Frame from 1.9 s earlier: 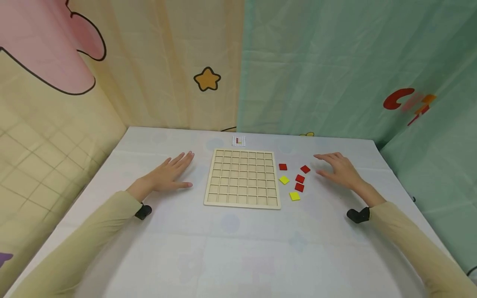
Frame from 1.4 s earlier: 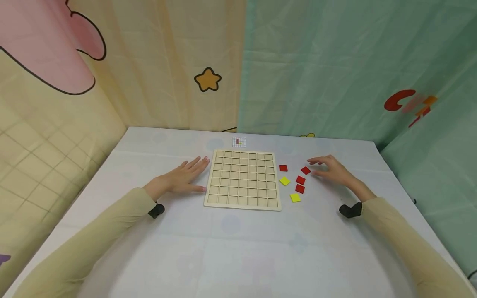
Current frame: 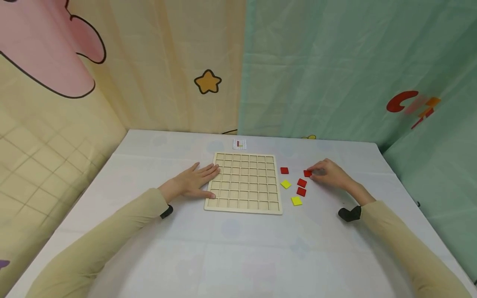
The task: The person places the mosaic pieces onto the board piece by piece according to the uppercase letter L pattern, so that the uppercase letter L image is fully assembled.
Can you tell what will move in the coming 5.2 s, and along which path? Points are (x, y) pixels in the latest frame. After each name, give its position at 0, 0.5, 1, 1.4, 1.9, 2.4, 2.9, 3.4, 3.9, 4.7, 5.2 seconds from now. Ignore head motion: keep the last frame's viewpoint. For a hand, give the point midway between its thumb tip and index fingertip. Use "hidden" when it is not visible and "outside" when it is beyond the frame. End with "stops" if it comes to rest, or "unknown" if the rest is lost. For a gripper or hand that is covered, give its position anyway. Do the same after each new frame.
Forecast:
red square tile: (308, 173) (307, 171) (292, 165) (277, 162) (260, 162) (245, 161) (237, 163) stops
right hand: (310, 175) (309, 172) (292, 166) (277, 163) (259, 163) (244, 162) (236, 163) (235, 164) (238, 162) (267, 160) (283, 166)

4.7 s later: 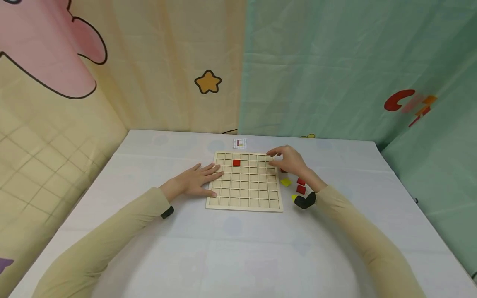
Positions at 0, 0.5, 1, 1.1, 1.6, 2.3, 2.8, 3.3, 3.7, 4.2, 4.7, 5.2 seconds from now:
red square tile: (284, 169) (284, 169) (284, 169) (284, 169) (284, 169) (285, 169) (285, 167) (273, 164) (262, 162) (249, 164) (238, 167) (236, 169)
right hand: (267, 159) (282, 165) (286, 168) (285, 168) (284, 169) (286, 171) (285, 169) (274, 166) (262, 164) (248, 165) (237, 169) (234, 170)

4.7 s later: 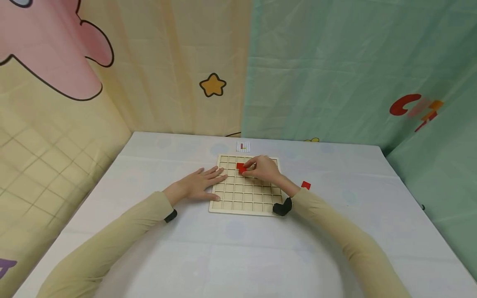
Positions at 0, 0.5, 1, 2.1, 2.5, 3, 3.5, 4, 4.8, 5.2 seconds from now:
red square tile: (306, 185) (306, 185) (306, 185) (306, 185) (306, 185) (306, 185) (307, 184) (307, 184) (288, 176) (266, 175)
right hand: (241, 172) (238, 173) (240, 172) (281, 167) (299, 173) (306, 183) (307, 185) (309, 187) (288, 178) (267, 176)

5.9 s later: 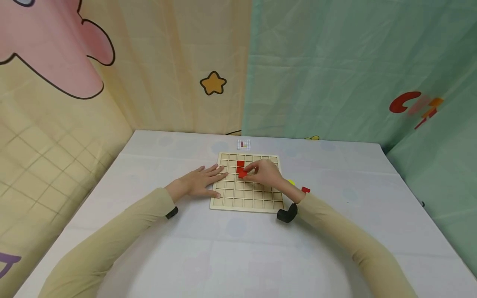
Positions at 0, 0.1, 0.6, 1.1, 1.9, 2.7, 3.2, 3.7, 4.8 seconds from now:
red square tile: (306, 190) (306, 190) (306, 190) (306, 190) (306, 190) (306, 191) (306, 190) (299, 186) (262, 180)
right hand: (242, 176) (240, 176) (239, 178) (250, 174) (292, 177) (306, 193) (307, 193) (299, 188) (261, 183)

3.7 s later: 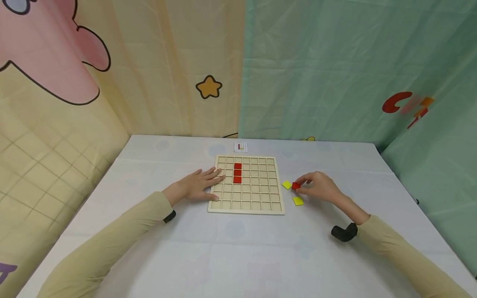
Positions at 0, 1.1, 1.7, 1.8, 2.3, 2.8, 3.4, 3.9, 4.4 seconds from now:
red square tile: (296, 186) (259, 182) (243, 184) (242, 184) (237, 187) stops
right hand: (296, 189) (258, 184) (242, 186) (240, 187) (236, 187) (235, 188) (238, 187) (256, 177) (276, 176)

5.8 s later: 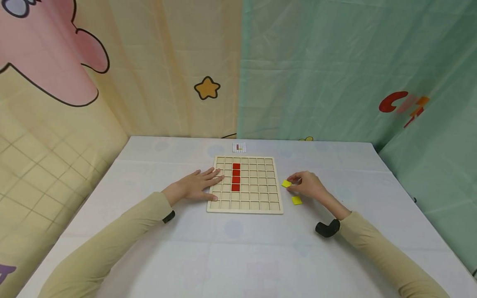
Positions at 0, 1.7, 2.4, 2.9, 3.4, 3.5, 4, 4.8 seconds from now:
yellow square tile: (287, 184) (271, 180) (248, 181) (245, 187) stops
right hand: (287, 186) (271, 182) (248, 183) (244, 188) (244, 189) (245, 188) (264, 180) (297, 192)

